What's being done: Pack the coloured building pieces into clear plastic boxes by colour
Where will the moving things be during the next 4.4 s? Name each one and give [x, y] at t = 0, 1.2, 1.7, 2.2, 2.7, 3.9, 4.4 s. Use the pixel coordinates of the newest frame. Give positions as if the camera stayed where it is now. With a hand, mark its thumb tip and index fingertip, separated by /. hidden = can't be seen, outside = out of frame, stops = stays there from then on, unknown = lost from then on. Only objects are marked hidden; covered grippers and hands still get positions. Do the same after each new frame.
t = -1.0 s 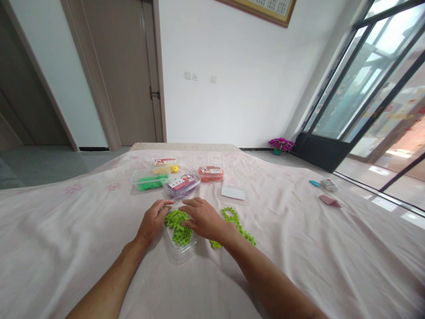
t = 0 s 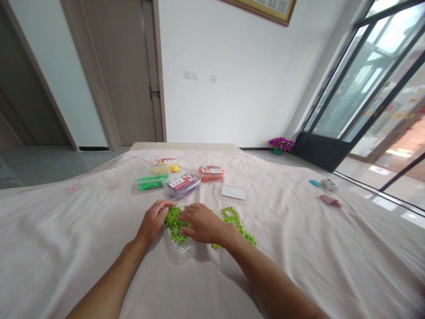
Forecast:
right hand: [179, 234]/[181, 227] [181, 237]/[182, 231] [185, 233]/[186, 235] [184, 231]/[187, 235] [184, 231]/[188, 235] [185, 224]/[182, 227] [214, 203]/[212, 199]

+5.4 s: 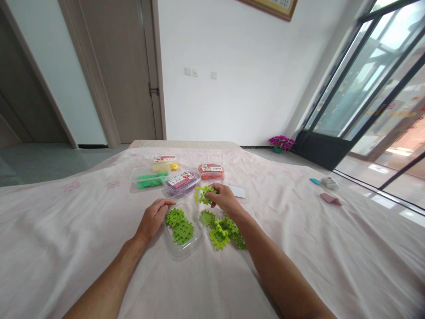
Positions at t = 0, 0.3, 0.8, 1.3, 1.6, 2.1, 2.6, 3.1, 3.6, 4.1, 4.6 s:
lime green square frame piece: [205, 194] [186, 219] [184, 227] [184, 227] [184, 227] [184, 227] [184, 227] hidden hidden hidden hidden
lime green square frame piece: [219, 237] [219, 237] [219, 237] [219, 237] [219, 237] [214, 224] [201, 202] [186, 231] [186, 231] [186, 231] hidden
lime green solid gear piece: [208, 218] [208, 218] [208, 218] [208, 218] [208, 218] [208, 218] [208, 218] [208, 218] [201, 210] [205, 202] [182, 229]
left hand: [167, 205]/[174, 205] [168, 206]/[174, 205] [167, 206]/[174, 205] [168, 207]/[175, 205] [167, 207]/[175, 205] [168, 206]/[175, 206] [168, 206]/[175, 206] [168, 206]/[176, 206] [168, 206]/[175, 205] [171, 213]/[177, 219] [167, 208]/[176, 207]
right hand: [205, 196]/[206, 196] [193, 219]/[187, 208] [195, 211]/[188, 207] [216, 230]/[209, 216] [218, 233]/[206, 213] [217, 219]/[207, 213] [204, 201]/[199, 195] [207, 205]/[201, 200] [206, 214]/[202, 210] [202, 206]/[204, 194] [184, 225]/[183, 203]

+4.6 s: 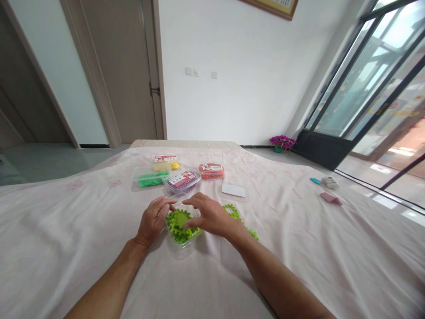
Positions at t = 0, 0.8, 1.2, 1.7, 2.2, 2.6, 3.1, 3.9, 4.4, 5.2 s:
lime green solid gear piece: hidden [218, 220] [215, 220] [216, 220] [207, 193] [183, 207] [179, 208] [178, 212] [178, 215] [177, 209]
left hand: [168, 207]/[176, 205] [183, 217]/[184, 219] [183, 215]/[187, 214] [182, 224]/[187, 216] [184, 214]/[186, 203] [175, 206]/[180, 195] [179, 211]/[186, 213] [184, 217]/[186, 218] [187, 218]/[189, 212] [177, 210]/[184, 201]
right hand: [184, 223]/[183, 201] [223, 214]/[218, 205] [225, 215]/[219, 210] [222, 211]/[219, 211] [215, 192]/[210, 191] [194, 206]/[188, 204] [205, 200]/[198, 199] [218, 225]/[212, 222] [229, 220]/[221, 208] [228, 230]/[217, 220]

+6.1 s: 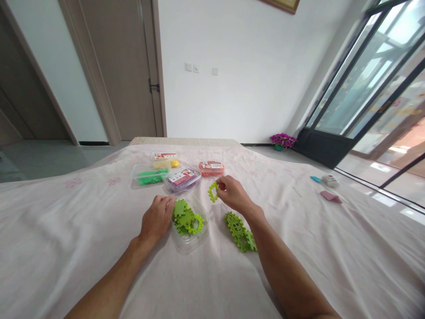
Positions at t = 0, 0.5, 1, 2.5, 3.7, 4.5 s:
clear plastic box for lime green pieces: [189, 225] [194, 228] [195, 229] [193, 218] [187, 210] [187, 214]
lime green open frame piece: [214, 191] [200, 206] [197, 215] hidden hidden hidden
lime green lattice piece: hidden hidden hidden [217, 206] hidden [210, 199]
left hand: [173, 201]/[177, 202] [176, 208]/[181, 209] [183, 209]/[189, 202] [175, 205]/[176, 191] [165, 199]/[165, 191] [172, 205]/[174, 197]
right hand: [222, 191]/[218, 190] [202, 202]/[198, 196] [199, 213]/[191, 204] [240, 227]/[230, 204] [207, 194]/[205, 190] [210, 207]/[211, 195]

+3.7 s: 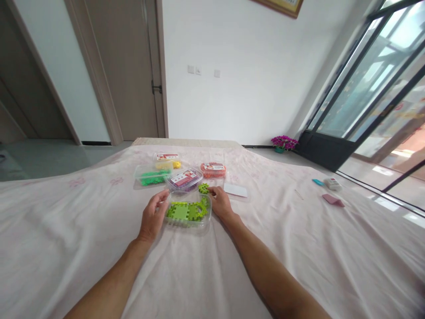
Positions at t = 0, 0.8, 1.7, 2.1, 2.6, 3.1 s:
clear plastic box for lime green pieces: [189, 211] [190, 215] [194, 218] [194, 218] [194, 216] [196, 214]
lime green lattice piece: hidden [212, 200] [205, 197] [200, 212] [202, 215] [203, 211]
left hand: [167, 199]/[168, 191] [174, 205]/[177, 197] [194, 221]/[200, 218] [191, 215]/[193, 217] [191, 219]/[201, 212] [191, 219]/[199, 215]
right hand: [209, 196]/[207, 191] [212, 208]/[213, 196] [207, 191]/[203, 189] [199, 205]/[195, 198] [205, 215]/[198, 209] [214, 194]/[208, 185]

